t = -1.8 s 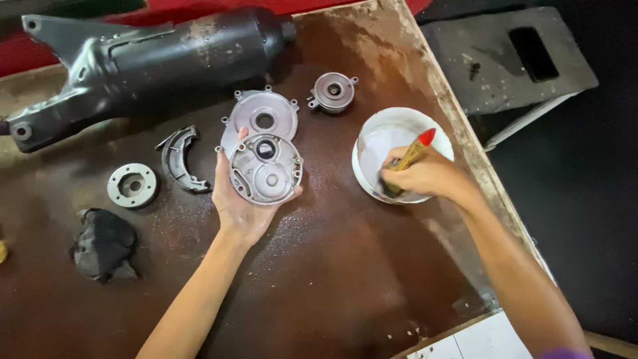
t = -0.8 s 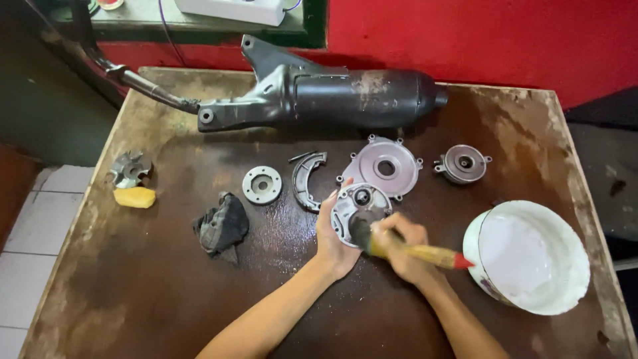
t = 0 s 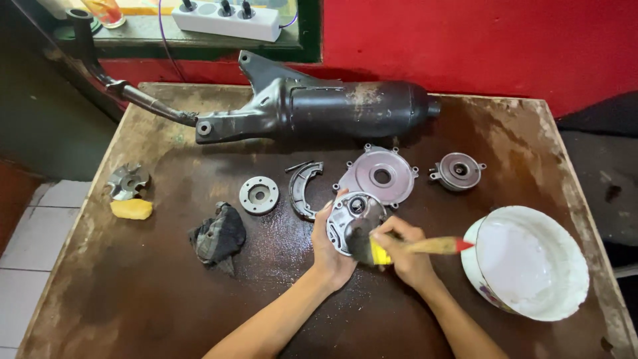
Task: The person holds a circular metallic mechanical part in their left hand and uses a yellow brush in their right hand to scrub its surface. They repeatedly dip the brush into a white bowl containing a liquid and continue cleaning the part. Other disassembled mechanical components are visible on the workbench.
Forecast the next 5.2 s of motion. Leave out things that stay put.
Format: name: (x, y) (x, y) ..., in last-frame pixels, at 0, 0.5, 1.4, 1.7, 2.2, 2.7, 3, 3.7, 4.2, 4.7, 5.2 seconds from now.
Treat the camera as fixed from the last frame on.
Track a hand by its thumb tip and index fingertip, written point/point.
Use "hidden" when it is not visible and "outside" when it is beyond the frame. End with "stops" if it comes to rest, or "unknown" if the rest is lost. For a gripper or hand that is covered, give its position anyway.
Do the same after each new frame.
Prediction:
yellow brush with red tip: (411, 247) (410, 248) (425, 241) (419, 239) (415, 246) (410, 242) (413, 245) (406, 245) (404, 241) (408, 233) (408, 235)
right hand: (378, 235)/(378, 239) (376, 240)/(375, 245) (401, 212)/(397, 213) (391, 215)/(390, 212) (385, 222)/(387, 215) (378, 230)/(375, 223) (380, 224)/(380, 218) (373, 229)/(372, 225) (373, 225)/(370, 228) (381, 213)/(372, 214) (378, 219)/(371, 223)

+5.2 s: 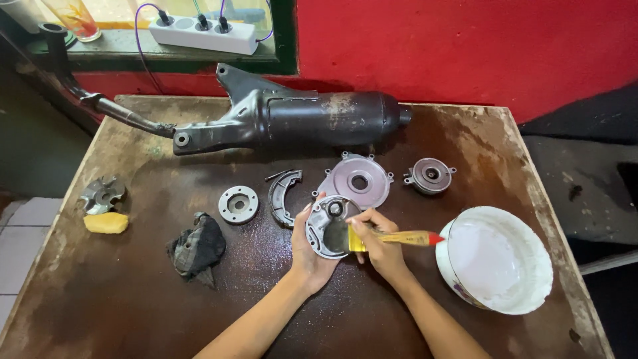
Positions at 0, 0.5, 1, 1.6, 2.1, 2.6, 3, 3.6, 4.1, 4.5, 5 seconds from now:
yellow brush with red tip: (384, 237) (382, 243) (386, 245) (386, 237) (376, 243) (377, 231) (371, 223) (384, 225) (390, 234) (378, 245) (377, 246)
left hand: (308, 207)/(327, 192) (310, 202)/(332, 190) (309, 202)/(330, 193) (313, 204)/(332, 192) (307, 204)/(328, 190) (308, 206)/(328, 194) (304, 204)/(327, 193) (300, 202)/(318, 186) stops
right hand: (355, 223)/(348, 227) (352, 223)/(347, 222) (360, 218)/(357, 213) (359, 215)/(355, 209) (344, 226)/(341, 217) (345, 211)/(343, 204) (336, 215)/(334, 208) (358, 204)/(354, 199) (363, 214)/(359, 213) (345, 235)/(343, 234) (347, 237)/(343, 236)

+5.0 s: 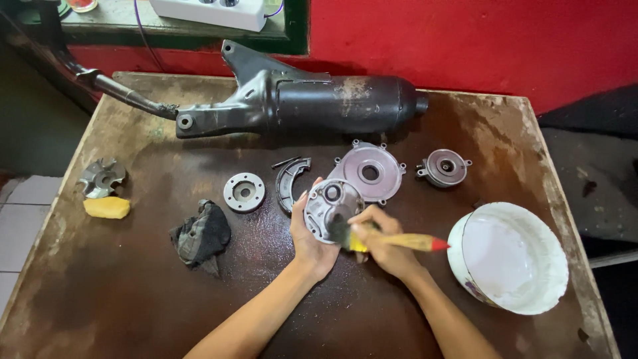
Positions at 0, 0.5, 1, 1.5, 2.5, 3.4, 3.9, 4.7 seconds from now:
yellow brush with red tip: (388, 239) (395, 236) (399, 233) (400, 231) (396, 230) (400, 230) (402, 223) (404, 223)
right hand: (357, 229)/(353, 227) (368, 216)/(368, 212) (372, 210)/(376, 210) (377, 204)/(379, 204) (369, 209)/(370, 209) (374, 206)/(376, 207) (376, 199)/(379, 201) (378, 201)/(379, 202)

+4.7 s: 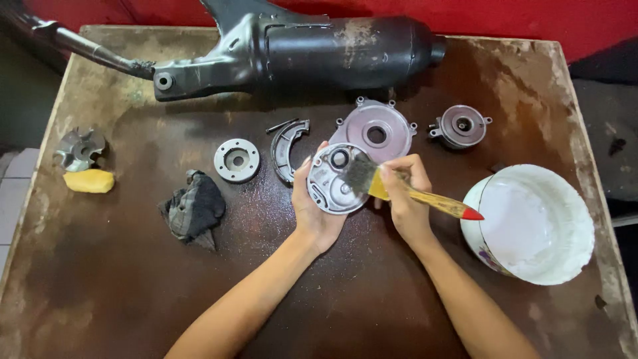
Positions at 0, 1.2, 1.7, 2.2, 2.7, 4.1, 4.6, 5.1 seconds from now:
yellow brush with red tip: (413, 194) (400, 215) (406, 203) (411, 197) (406, 196) (401, 207) (408, 200) (415, 192)
right hand: (384, 171)/(385, 171) (369, 188)/(374, 184) (375, 179)/(380, 179) (380, 175)/(382, 174) (375, 175)/(376, 169) (366, 188)/(363, 185) (379, 175)/(378, 174) (384, 173)/(379, 173)

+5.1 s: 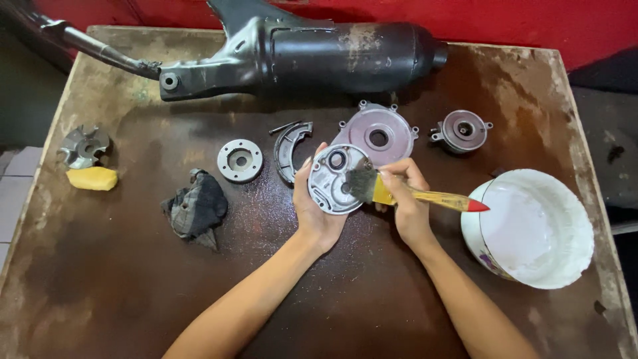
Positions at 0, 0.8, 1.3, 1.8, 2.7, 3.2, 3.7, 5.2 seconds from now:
yellow brush with red tip: (416, 194) (420, 194) (417, 198) (404, 205) (407, 201) (401, 206) (409, 208) (401, 204)
right hand: (385, 175)/(381, 175) (389, 174)/(390, 174) (384, 181)/(386, 181) (370, 194)/(371, 194) (378, 187)/(377, 185) (366, 199)/(368, 199) (376, 188)/(380, 188) (367, 195)/(365, 195)

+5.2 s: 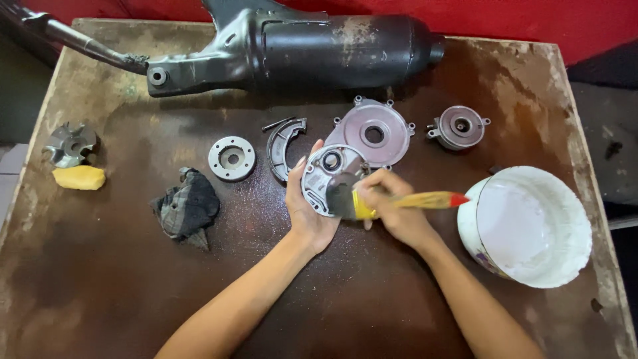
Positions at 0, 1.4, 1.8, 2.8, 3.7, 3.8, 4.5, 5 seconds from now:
yellow brush with red tip: (397, 201) (395, 208) (407, 197) (401, 205) (400, 207) (423, 197) (398, 210) (402, 207)
right hand: (362, 193)/(360, 192) (356, 200)/(358, 197) (377, 180)/(376, 180) (369, 189)/(369, 191) (372, 191)/(372, 193) (394, 174)/(391, 175) (359, 199)/(362, 197) (365, 186)/(369, 171)

